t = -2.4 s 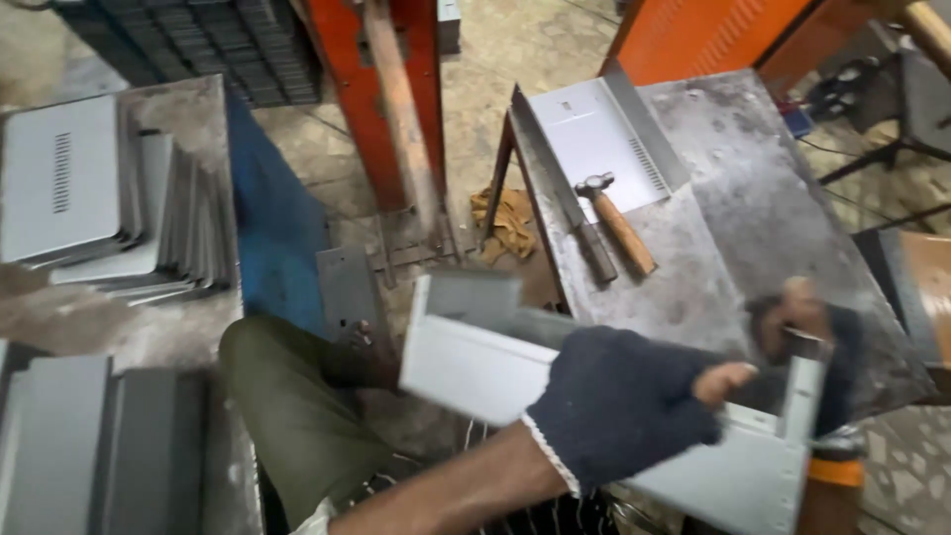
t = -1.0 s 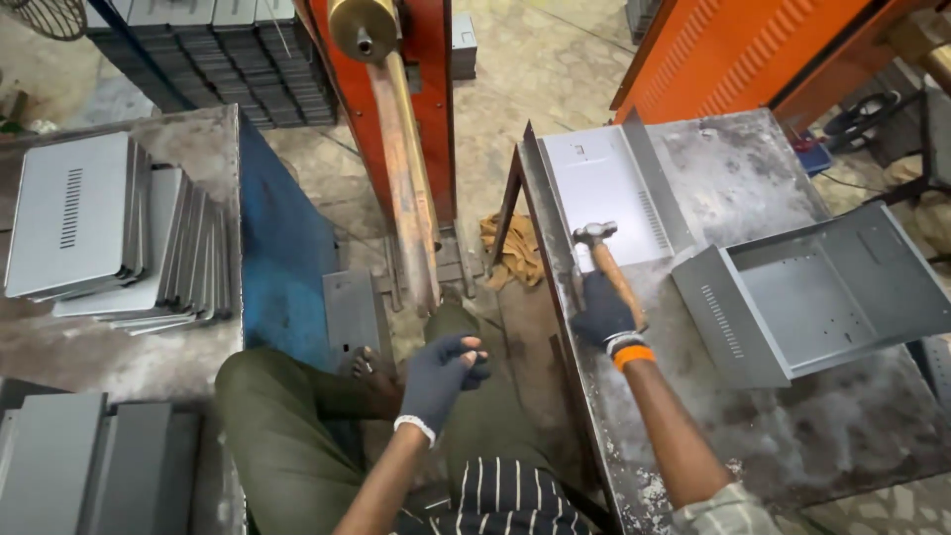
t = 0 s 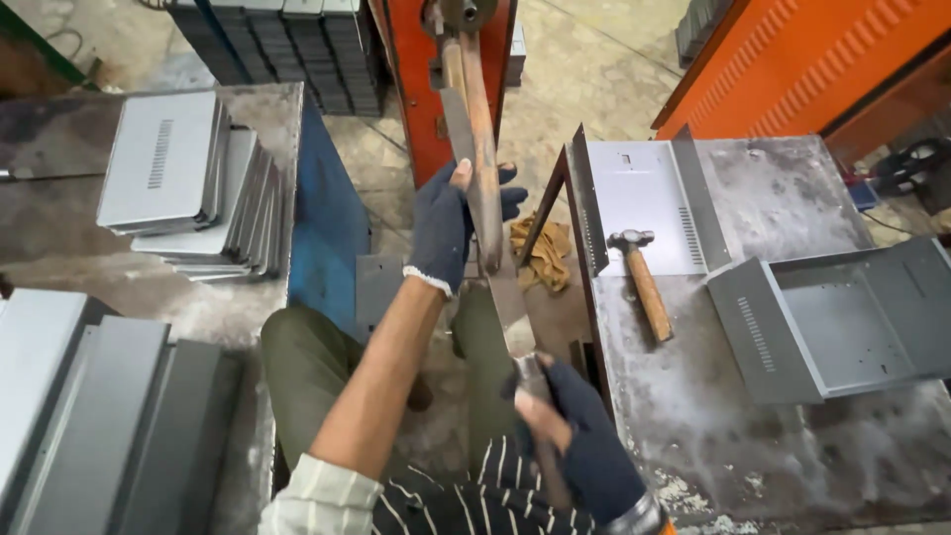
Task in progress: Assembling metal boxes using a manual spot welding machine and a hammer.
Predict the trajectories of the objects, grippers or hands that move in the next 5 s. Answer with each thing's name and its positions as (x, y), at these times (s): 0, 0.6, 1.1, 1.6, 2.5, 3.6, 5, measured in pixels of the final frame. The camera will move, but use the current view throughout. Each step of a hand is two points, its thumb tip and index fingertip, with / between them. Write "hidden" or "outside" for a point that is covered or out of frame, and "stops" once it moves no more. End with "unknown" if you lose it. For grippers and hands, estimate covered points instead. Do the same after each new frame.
long flat metal file: (502, 290) (496, 314) (495, 302) (485, 294) (625, 292) (595, 305) (595, 305)
folded grey sheet-metal box body: (33, 379) (33, 379) (33, 379) (33, 379) (33, 379) outside (252, 261)
small grey vented panel: (159, 156) (159, 156) (159, 156) (159, 156) (159, 156) (159, 156) (141, 94)
left hand: (459, 163)/(487, 159) (465, 185)/(491, 192) (466, 156)/(493, 159) (457, 148)/(487, 147) (464, 299)/(464, 291) (116, 411)/outside (137, 138)/(140, 141)
right hand: (526, 397)/(529, 363) (512, 360)/(488, 371) (507, 330)/(482, 348) (490, 315)/(467, 334) (618, 334)/(630, 328) (367, 378)/(363, 363) (392, 368)/(431, 297)

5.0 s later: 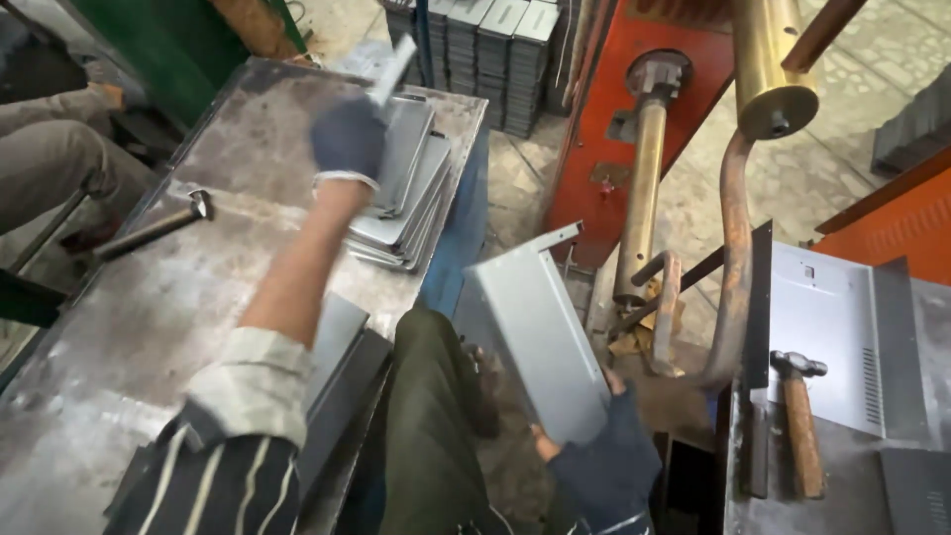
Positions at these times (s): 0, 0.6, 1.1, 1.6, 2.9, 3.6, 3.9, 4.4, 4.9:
folded grey sheet-metal box body: (542, 334) (611, 325) outside (816, 342) (780, 328) (859, 289) (861, 294) (835, 275) (795, 339)
small grey vented panel: (389, 77) (303, 291) (481, 331) (515, 328) (607, 331) (638, 279) (638, 284) (620, 278) (640, 405)
left hand: (373, 115)/(373, 117) (348, 319)/(331, 292) (486, 334)/(527, 312) (525, 347)/(565, 323) (645, 463)/(585, 314) (692, 408)/(628, 261) (681, 412)/(626, 265) (673, 415)/(604, 278) (579, 317)/(597, 278)
right hand: (538, 427)/(602, 371) (610, 450)/(677, 408) outside/(921, 374) (794, 445)/(770, 389) (737, 430)/(717, 400) (724, 375)/(742, 361) (776, 366)/(747, 334) (761, 364)/(740, 337) (796, 396)/(788, 368)

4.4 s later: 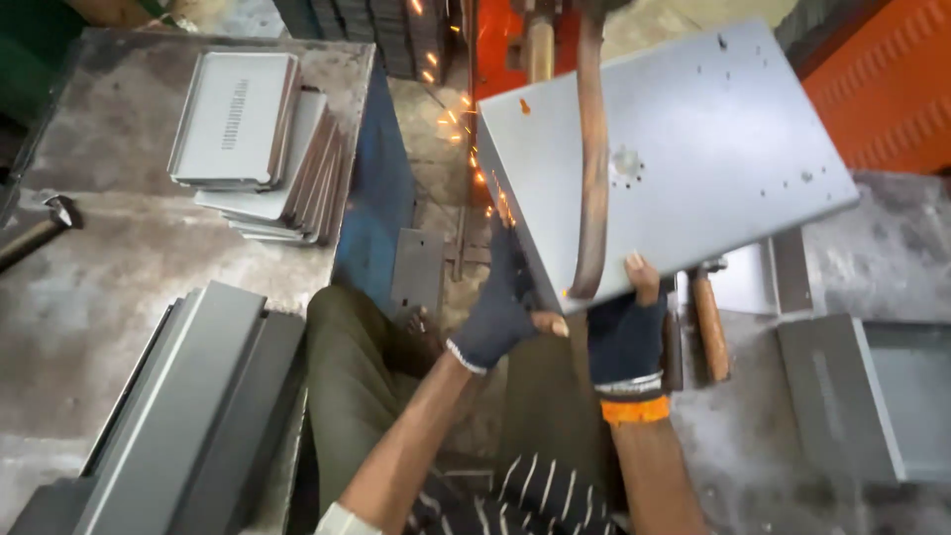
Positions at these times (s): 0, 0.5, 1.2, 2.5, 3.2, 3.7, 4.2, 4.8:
folded grey sheet-metal box body: (661, 163) (609, 226) (677, 188) (658, 167) (626, 170) (566, 153) (625, 160) (599, 224)
small grey vented panel: (505, 208) (537, 330) hidden hidden hidden hidden hidden (528, 286)
left hand: (564, 333)/(494, 211) (450, 256)/(470, 212) (522, 275)/(543, 251) (551, 295)/(507, 222) (496, 292)/(482, 242) (444, 266)/(433, 230) (488, 273)/(465, 223) (513, 243)/(469, 206)
right hand: (640, 267)/(625, 245) (675, 291)/(670, 266) (761, 279)/(740, 281) (764, 252)/(732, 234) (704, 232)/(682, 232) (643, 236)/(631, 232) (705, 263)/(665, 243) (647, 189)/(679, 134)

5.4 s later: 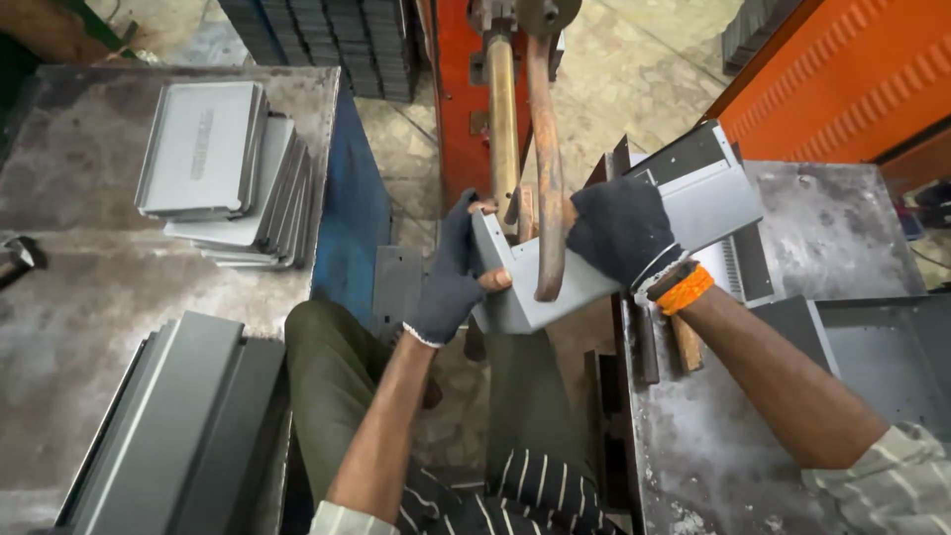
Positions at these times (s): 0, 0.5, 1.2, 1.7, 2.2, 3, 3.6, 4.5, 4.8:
folded grey sheet-metal box body: (624, 238) (641, 255) (675, 271) (671, 274) (646, 237) (584, 370) (411, 246) stops
small grey vented panel: (498, 282) (503, 306) (521, 303) (522, 318) (504, 276) (483, 375) hidden hidden hidden
left hand: (510, 278)/(482, 205) (520, 310)/(498, 230) (532, 318)/(519, 236) (528, 333)/(505, 235) (516, 275)/(493, 201) (390, 329)/(433, 308) (508, 249)/(479, 255) (496, 235)/(472, 244) (502, 235)/(476, 246)
right hand: (571, 229)/(587, 227) (580, 235)/(596, 245) (589, 235)/(620, 263) (577, 248)/(610, 270) (584, 222)/(600, 225) (605, 318)/(626, 361) (554, 346)/(566, 267) (545, 320)/(565, 261) (549, 319)/(571, 254)

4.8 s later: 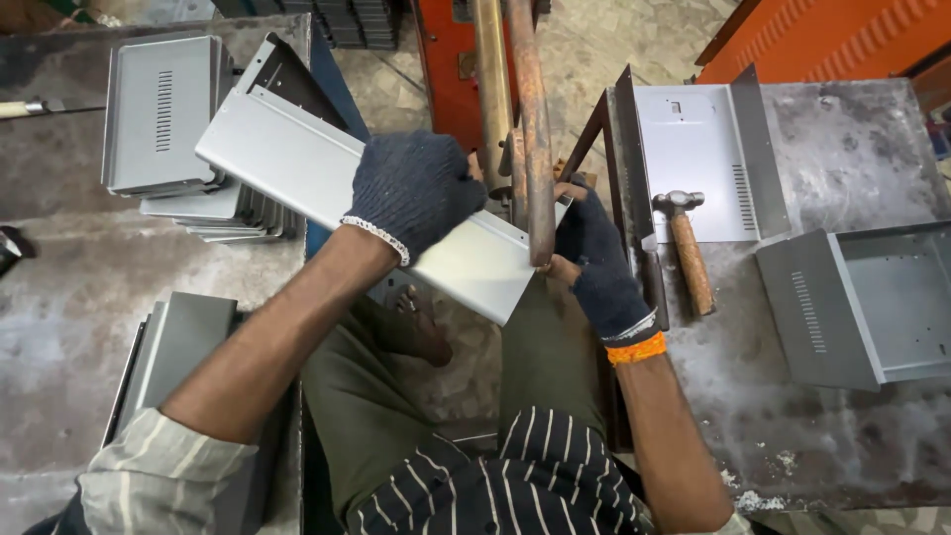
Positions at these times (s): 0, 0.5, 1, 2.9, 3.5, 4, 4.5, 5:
grey metal box with vented end: (865, 309) (865, 309) (865, 309) (865, 309) (865, 309) (865, 309) (865, 309) (865, 267)
folded grey sheet-metal box body: (379, 193) (371, 195) (388, 157) outside outside outside outside outside
left hand: (478, 177)/(451, 191) (483, 194)/(456, 194) (503, 161)/(483, 163) (776, 385)/(768, 369) (762, 389)/(753, 374) (761, 418)/(756, 402) (735, 403)/(727, 389) (709, 390)/(700, 378)
right hand: (531, 262)/(552, 193) (550, 245)/(549, 193) (578, 201)/(572, 175) outside outside outside (916, 261)/(946, 264) (844, 274)/(871, 258)

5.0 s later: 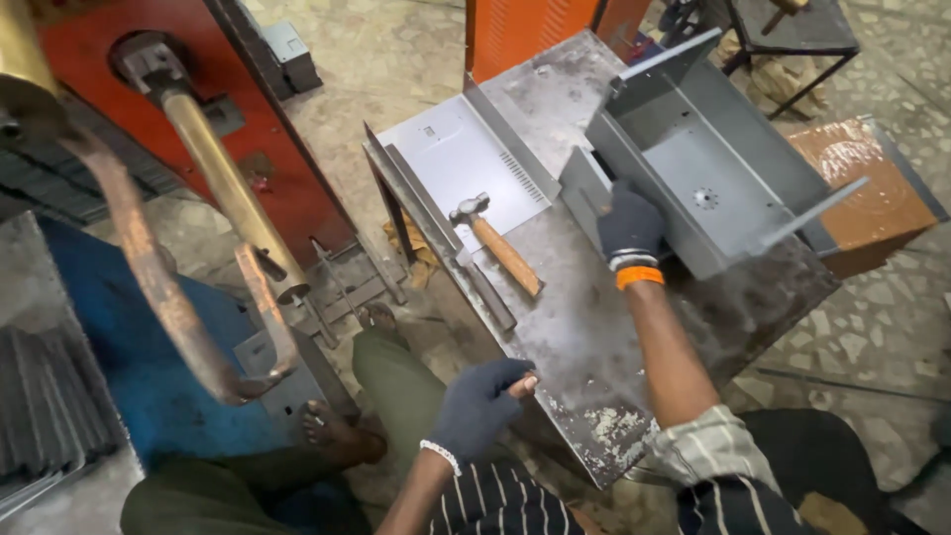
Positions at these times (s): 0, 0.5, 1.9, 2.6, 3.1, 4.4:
grey metal box with vented end: (597, 205) (614, 252) stops
folded grey sheet-metal box body: hidden hidden outside outside outside (316, 288)
small grey vented panel: outside outside outside outside outside (245, 435)
left hand: (531, 379)/(526, 369) (472, 344)/(473, 341) outside outside outside (226, 446)/(278, 447)
right hand: (609, 209)/(619, 187) (467, 254)/(494, 212) outside outside outside (377, 378)/(364, 360)

